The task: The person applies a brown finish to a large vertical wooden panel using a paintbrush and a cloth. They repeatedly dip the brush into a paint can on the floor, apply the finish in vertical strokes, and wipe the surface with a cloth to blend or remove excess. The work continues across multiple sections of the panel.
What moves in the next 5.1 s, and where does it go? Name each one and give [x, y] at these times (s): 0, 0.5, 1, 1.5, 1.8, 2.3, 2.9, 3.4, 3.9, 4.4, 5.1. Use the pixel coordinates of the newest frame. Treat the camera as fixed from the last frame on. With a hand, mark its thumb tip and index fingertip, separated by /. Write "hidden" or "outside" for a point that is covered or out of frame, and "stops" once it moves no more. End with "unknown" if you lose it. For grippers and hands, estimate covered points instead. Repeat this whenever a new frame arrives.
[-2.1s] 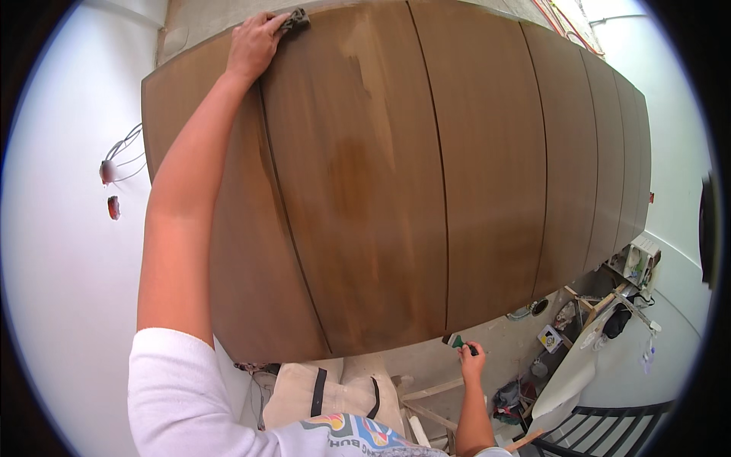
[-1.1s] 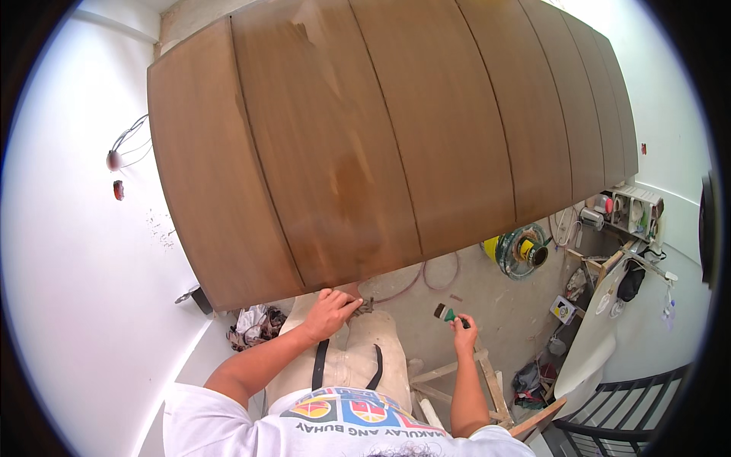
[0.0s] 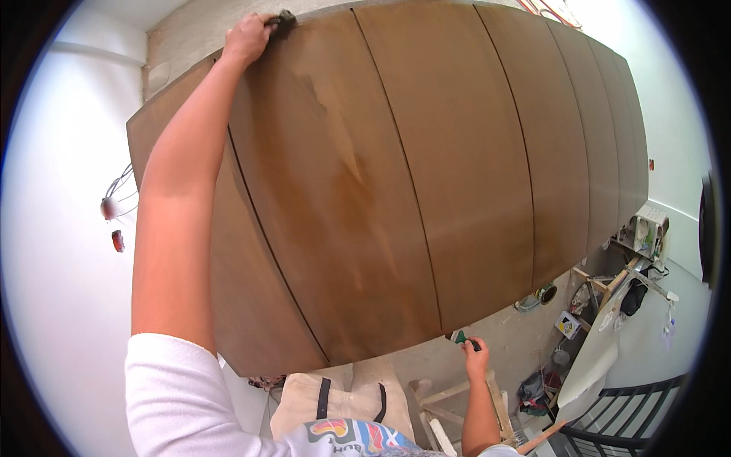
dark stained cloth: [281, 24] [381, 298] [418, 318] [321, 38] [311, 11] [415, 295] [425, 326] [403, 251] [306, 9] [350, 168] [432, 312]
green-handled paintbrush: [460, 338] [456, 354] [462, 366] [462, 346] [466, 345] [462, 356] [455, 375] [455, 372] [465, 349] [460, 350] [458, 373]
left hand: [270, 27]/[272, 16] [362, 306]/[377, 293] [398, 321]/[417, 310] [306, 46]/[317, 30] [301, 14]/[304, 3] [395, 305]/[412, 291] [409, 334]/[424, 323] [377, 258]/[396, 244] [294, 13]/[299, 1] [331, 178]/[347, 163] [412, 315]/[429, 304]
right hand: [468, 343]/[469, 340] [463, 359]/[463, 356] [467, 370]/[468, 367] [469, 350]/[469, 348] [473, 349]/[474, 346] [467, 361]/[468, 358] [461, 378]/[461, 376] [461, 375]/[462, 372] [471, 353]/[472, 350] [466, 356]/[467, 352] [463, 377]/[464, 374]

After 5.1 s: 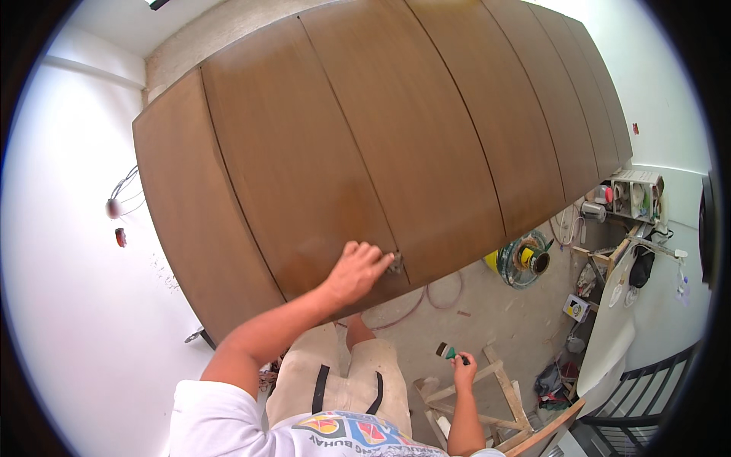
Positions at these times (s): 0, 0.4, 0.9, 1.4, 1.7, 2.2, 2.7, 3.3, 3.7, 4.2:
dark stained cloth: [393, 264] [320, 69] [284, 9] [375, 215] [394, 331] [277, 255] [237, 120] [308, 52] [391, 264] [388, 225]
green-handled paintbrush: [451, 353] [460, 345] [456, 329] [454, 337] [466, 305] [333, 65] [323, 36] [412, 270] [442, 333] [457, 344]
left hand: [373, 269]/[388, 255] [303, 72]/[315, 63] [274, 15]/[279, 6] [358, 228]/[369, 216] [385, 335]/[393, 326] [273, 259]/[280, 252] [235, 125]/[237, 114] [296, 57]/[307, 51] [374, 274]/[387, 263] [365, 230]/[381, 216]
right hand: [458, 356]/[459, 354] [467, 348]/[468, 345] [463, 333]/[463, 329] [462, 341]/[462, 338] [483, 312]/[481, 305] [345, 42]/[346, 45] [335, 23]/[337, 25] [436, 272]/[432, 267] [462, 334]/[459, 330] [472, 345]/[472, 342]

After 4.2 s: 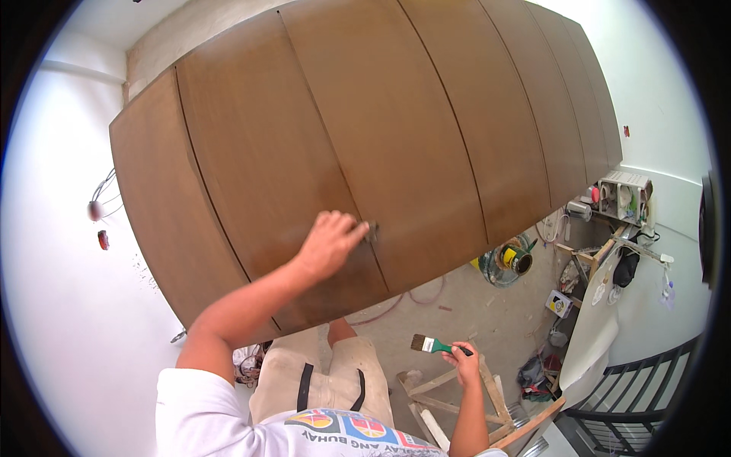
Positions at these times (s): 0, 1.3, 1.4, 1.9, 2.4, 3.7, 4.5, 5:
dark stained cloth: [370, 233] [360, 223] [367, 242] [346, 288] [253, 60] [329, 329] [200, 58] [203, 125]
green-handled paintbrush: [439, 346] [436, 334] [437, 335] [441, 344] [438, 316] [431, 344] [425, 334] [421, 328]
left hand: [347, 238]/[363, 225] [341, 236]/[353, 222] [349, 254]/[362, 241] [329, 297]/[341, 283] [238, 71]/[245, 55] [315, 338]/[325, 326] [192, 67]/[196, 53] [194, 133]/[199, 115]
right hand: [454, 348]/[453, 344] [450, 334]/[451, 331] [451, 335]/[452, 332] [454, 343]/[455, 340] [454, 317]/[454, 314] [444, 345]/[445, 342] [438, 334]/[440, 331] [436, 328]/[437, 326]

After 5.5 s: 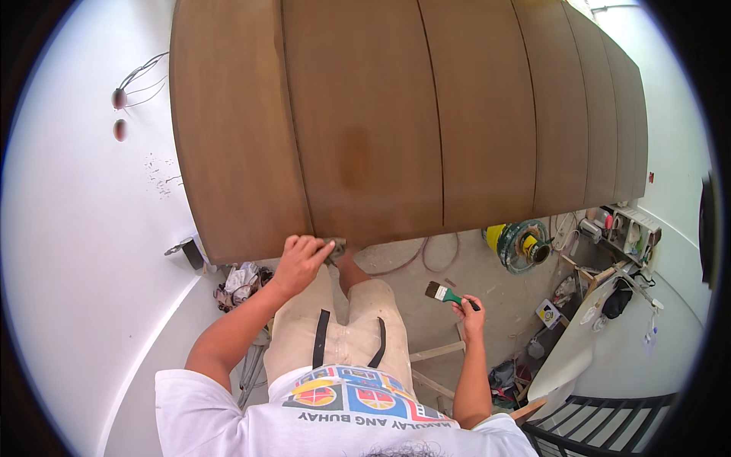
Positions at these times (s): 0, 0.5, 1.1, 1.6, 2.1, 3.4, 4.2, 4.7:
dark stained cloth: [336, 249] [351, 236] [332, 89] outside outside [392, 179] [400, 54] outside
left hand: [318, 259]/[332, 247] [333, 246]/[348, 233] [311, 96]/[326, 80] outside outside [369, 189]/[390, 176] [380, 54]/[396, 46] outside
right hand: [464, 299]/[464, 296] [461, 308]/[461, 304] [464, 306]/[464, 303] [467, 301]/[468, 298] [463, 291]/[463, 288] [461, 313]/[460, 310] [461, 314]/[461, 311] [469, 303]/[469, 300]

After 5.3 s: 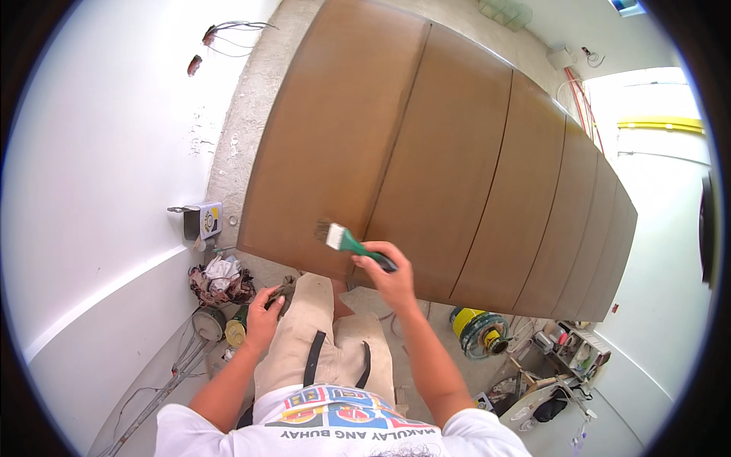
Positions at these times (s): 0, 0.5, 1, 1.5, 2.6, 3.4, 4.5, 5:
dark stained cloth: [281, 292] [260, 269] [230, 220] [229, 213] [258, 278] [247, 251] [240, 256] [228, 228]
green-handled paintbrush: [352, 244] [350, 203] [413, 84] [404, 114] [347, 267] [411, 87] [306, 282] [350, 108]
left hand: [282, 300]/[281, 290] [260, 274]/[260, 264] [230, 223]/[232, 216] [229, 214]/[233, 209] [255, 275]/[258, 269] [244, 253]/[248, 245] [238, 256]/[241, 248] [226, 231]/[230, 223]
right hand: [362, 259]/[364, 250] [360, 217]/[362, 212] [430, 83]/[431, 83] [419, 123]/[418, 121] [356, 272]/[358, 267] [423, 82]/[423, 82] [313, 312]/[305, 298] [361, 107]/[363, 108]

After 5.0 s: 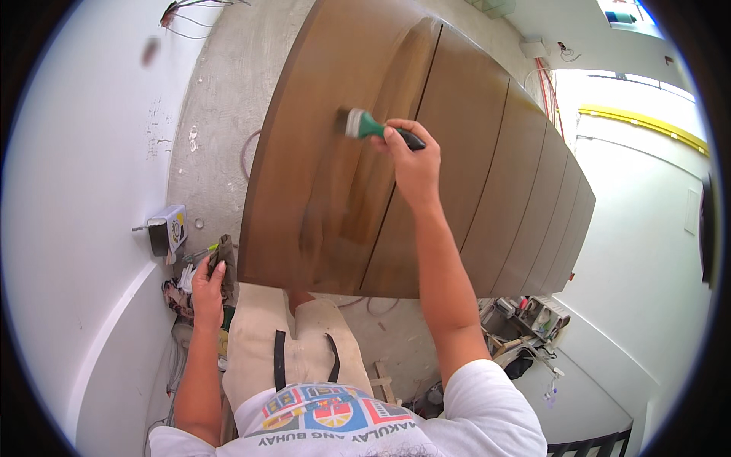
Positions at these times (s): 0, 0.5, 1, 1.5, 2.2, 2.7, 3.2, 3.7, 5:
dark stained cloth: [223, 259] [207, 204] [277, 156] [382, 170] [404, 116] [421, 5] [383, 192] [363, 260] [410, 5]
green-handled paintbrush: [371, 127] [430, 1] [357, 248] [385, 338] [382, 350] [387, 345] [375, 338] [378, 356] [383, 340]
left hand: [222, 264]/[223, 251] [203, 205]/[207, 196] [279, 160]/[281, 146] [367, 169]/[381, 164] [391, 111]/[405, 106] outside [361, 197]/[386, 187] [346, 261]/[363, 252] outside
right hand: [387, 128]/[385, 127] [434, 5]/[436, 3] [364, 286]/[361, 271] [388, 358]/[391, 350] [384, 360]/[386, 356] [390, 350]/[390, 347] [377, 345]/[377, 342] [381, 361]/[381, 358] [387, 347]/[387, 344]

